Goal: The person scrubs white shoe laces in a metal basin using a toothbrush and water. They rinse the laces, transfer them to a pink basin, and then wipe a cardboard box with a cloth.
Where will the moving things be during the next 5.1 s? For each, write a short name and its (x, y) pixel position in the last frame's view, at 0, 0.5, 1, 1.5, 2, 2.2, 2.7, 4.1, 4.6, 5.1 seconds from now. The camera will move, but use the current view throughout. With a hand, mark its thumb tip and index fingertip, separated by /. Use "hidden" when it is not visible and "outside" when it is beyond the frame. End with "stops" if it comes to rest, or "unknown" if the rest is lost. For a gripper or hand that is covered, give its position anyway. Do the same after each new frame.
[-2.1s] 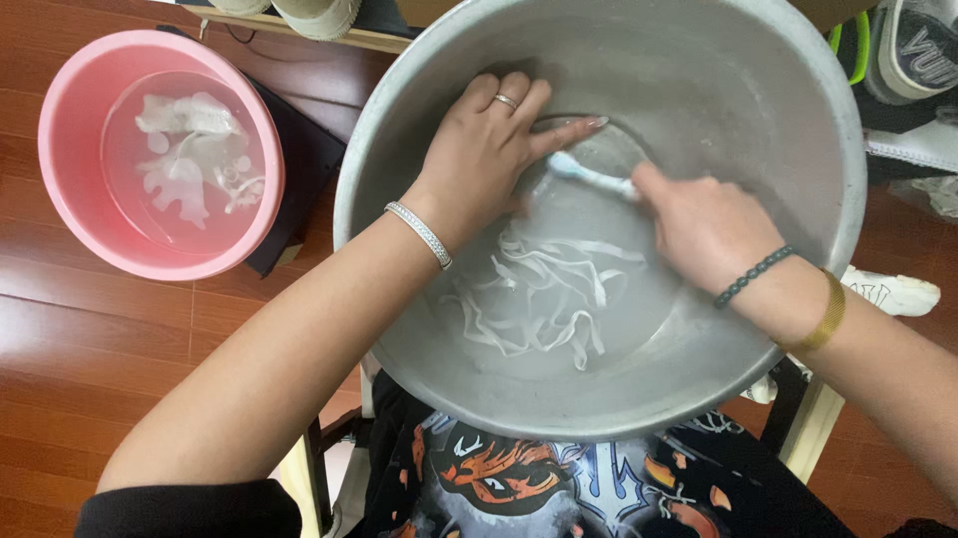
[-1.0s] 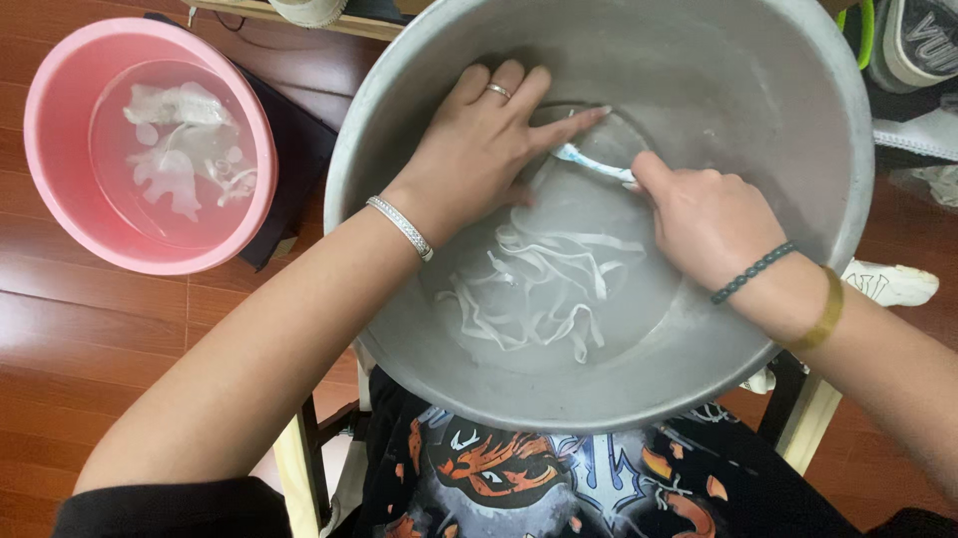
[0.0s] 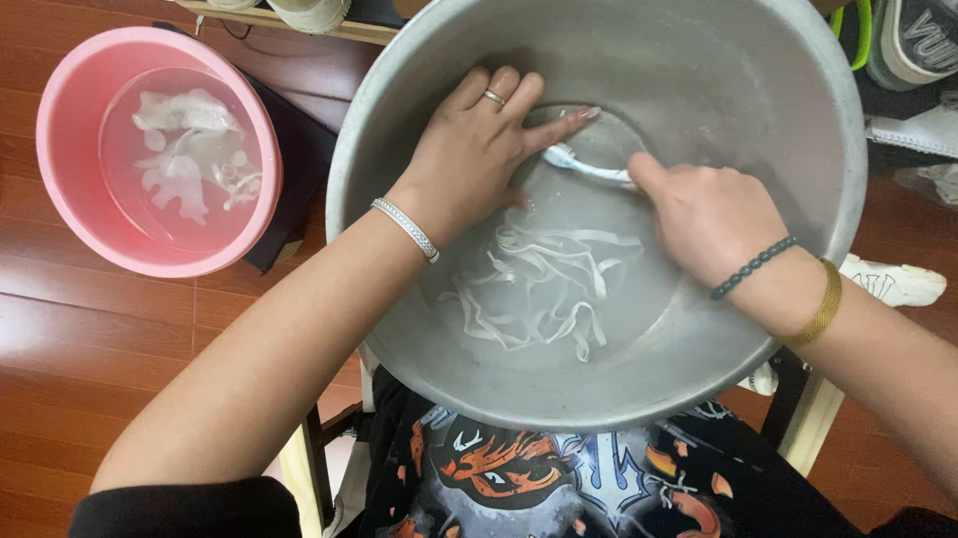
white and blue toothbrush: (614, 175) (614, 176) (601, 193) (603, 187) (610, 179) (606, 185) (603, 193) (610, 173) (618, 168) (604, 174)
left hand: (517, 203)/(595, 106) (512, 199)/(594, 104) (511, 201)/(594, 104) (511, 201)/(595, 103) (507, 205)/(594, 106) (511, 206)/(595, 102) (505, 207)/(595, 98) (501, 205)/(591, 89) stops
right hand: (661, 193)/(649, 182) (644, 188)/(644, 186) (648, 203)/(637, 197) (647, 195)/(640, 194) (657, 190)/(648, 183) (648, 188)/(644, 190) (654, 205)/(641, 193) (631, 189)/(658, 188) (645, 182)/(655, 188) (626, 183)/(653, 187)

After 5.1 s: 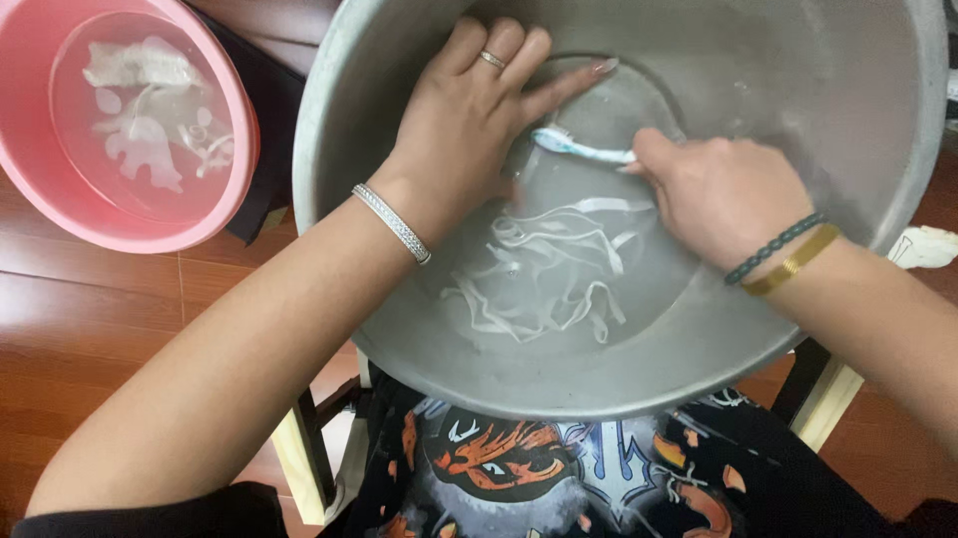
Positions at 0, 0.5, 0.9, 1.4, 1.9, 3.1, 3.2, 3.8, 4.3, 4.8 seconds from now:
white and blue toothbrush: (612, 155) (605, 164) (614, 150) (617, 201) (605, 156) (621, 174) (614, 176) (615, 167) (614, 169) (617, 161)
left hand: (497, 192)/(610, 58) (501, 190)/(607, 53) (502, 191)/(610, 50) (521, 168)/(587, 90) (513, 165)/(589, 84) (472, 196)/(527, 169) (465, 191)/(529, 171) (466, 191)/(522, 171) (464, 242)/(524, 187) (469, 234)/(530, 182)
right hand: (636, 165)/(664, 170) (642, 161)/(646, 167) (648, 156)/(663, 161) (665, 201)/(678, 196) (624, 164)/(654, 164) (649, 183)/(675, 182) (637, 182)/(663, 184) (661, 174)/(670, 179) (644, 177)/(655, 181) (650, 170)/(656, 171)

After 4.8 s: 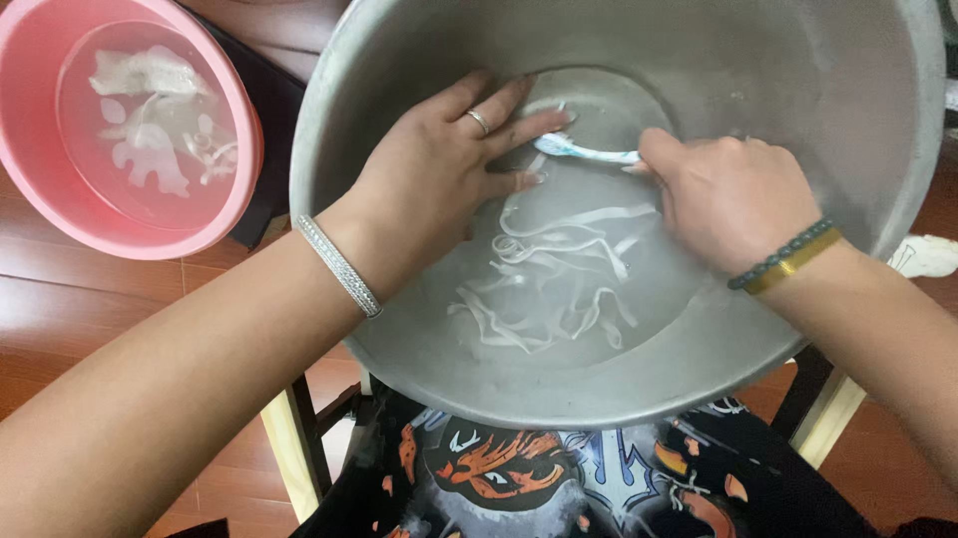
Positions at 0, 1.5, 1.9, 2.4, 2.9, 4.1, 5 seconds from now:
white and blue toothbrush: (620, 157) (611, 185) (615, 164) (609, 173) (608, 168) (612, 200) (609, 184)
left hand: (470, 230)/(532, 177) (461, 242)/(517, 185) (464, 204)/(526, 179) (463, 205)/(526, 182) (467, 206)/(543, 177) (463, 210)/(519, 187) (454, 216)/(519, 186)
right hand: (653, 166)/(660, 167) (660, 184)/(650, 192) (651, 164)/(648, 167) (649, 167)/(647, 177) (655, 179)/(656, 183) (652, 204)/(656, 206) (647, 191)/(655, 203)

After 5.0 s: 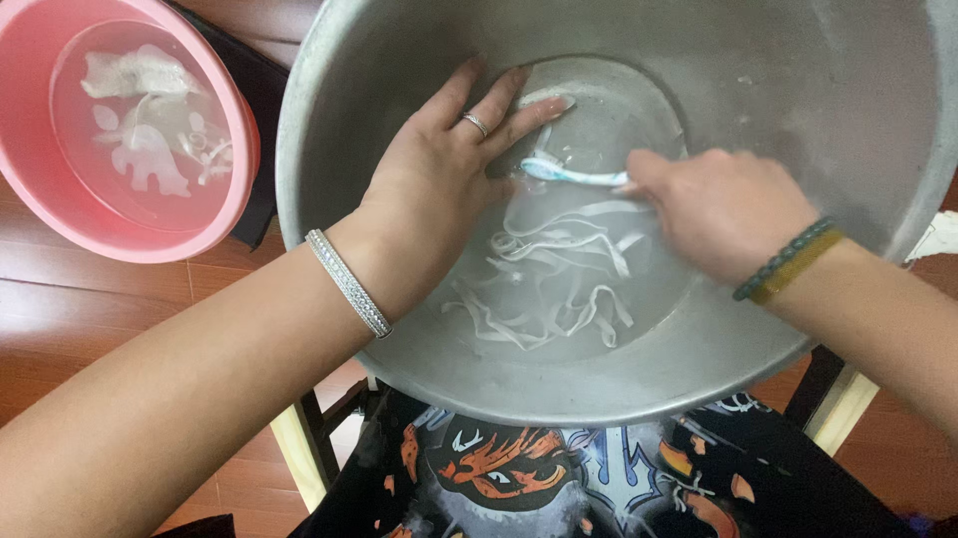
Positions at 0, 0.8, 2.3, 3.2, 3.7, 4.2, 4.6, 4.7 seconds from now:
white and blue toothbrush: (608, 179) (614, 183) (607, 170) (615, 178) (626, 173) (612, 200) (621, 176) (618, 201)
left hand: (451, 216)/(516, 184) (460, 212)/(531, 183) (460, 213)/(514, 185) (463, 217)/(539, 186) (470, 216)/(534, 196) (469, 230)/(537, 203) (477, 233)/(521, 205) (468, 235)/(512, 206)
right hand: (646, 186)/(656, 197) (642, 186)/(659, 200) (651, 176)/(646, 180) (653, 187)/(662, 196) (663, 181)/(657, 182) (635, 207)/(656, 211) (646, 181)/(666, 191) (650, 203)/(665, 215)

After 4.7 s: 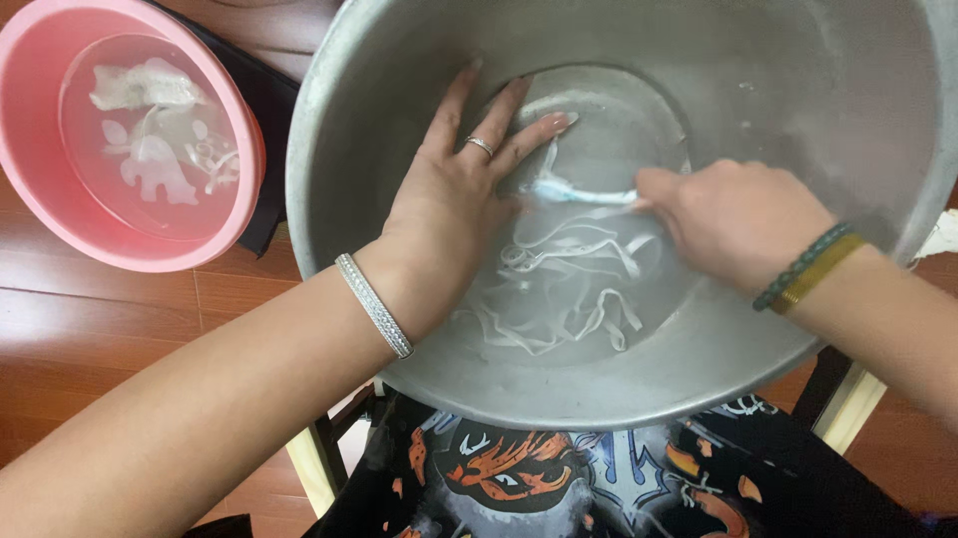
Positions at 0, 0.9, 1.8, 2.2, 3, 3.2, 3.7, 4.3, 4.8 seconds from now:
white and blue toothbrush: (615, 197) (653, 183) (634, 300) stops
white shoelace: (566, 239) (571, 244) (580, 158) (626, 127) (590, 151) (609, 152) (672, 121) (723, 96) (595, 155)
left hand: (468, 234)/(512, 204) (505, 205)/(515, 189) (568, 138)/(536, 137) (595, 213)/(605, 151) (586, 137)/(588, 160) (635, 126)/(633, 158) (577, 206)/(604, 118) (520, 220)/(533, 228) (565, 184)/(568, 186)
right hand: (650, 199)/(666, 211) (678, 197)/(711, 210) (599, 223)/(590, 160) (695, 64)/(650, 100) (580, 223)/(590, 165) (550, 212)/(554, 166) (677, 85)/(661, 113) (724, 59)/(703, 84) (597, 172)/(571, 146)

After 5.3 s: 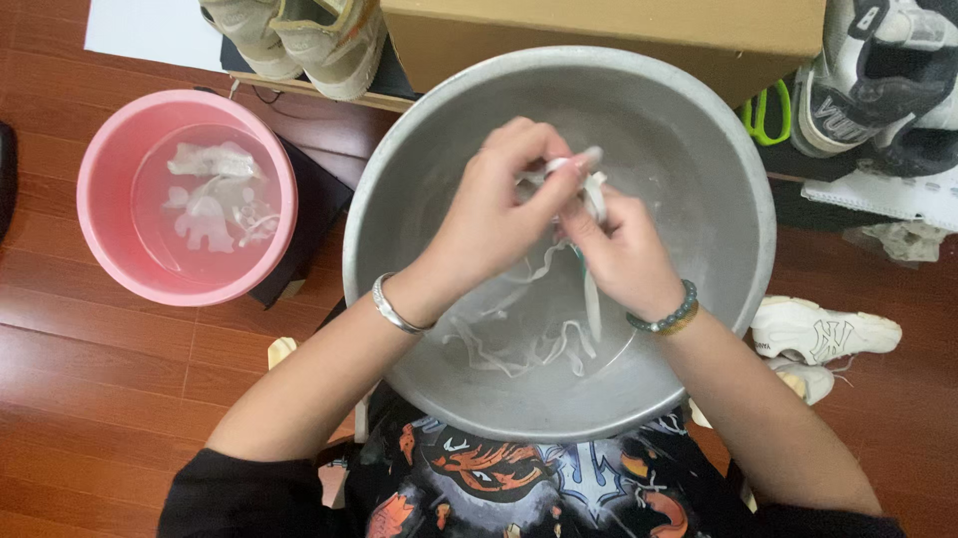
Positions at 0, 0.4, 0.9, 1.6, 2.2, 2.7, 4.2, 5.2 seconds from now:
white shoelace: (581, 185) (591, 208) (635, 177) (592, 214) (552, 221) (585, 242) (592, 297) (517, 250)
left hand: (580, 167)/(560, 174) (579, 204)/(572, 212) (545, 198)/(575, 204) (514, 183)/(571, 201) (533, 176)/(562, 193) (534, 124)/(557, 171) (581, 249)/(611, 244) (505, 196)/(500, 177)
right hand: (564, 209)/(551, 218) (609, 165)/(593, 197) (668, 132)/(664, 152) (612, 166)/(630, 174) (546, 232)/(555, 200) (638, 219)/(576, 192) (610, 238)/(599, 287) (501, 269)/(500, 240)

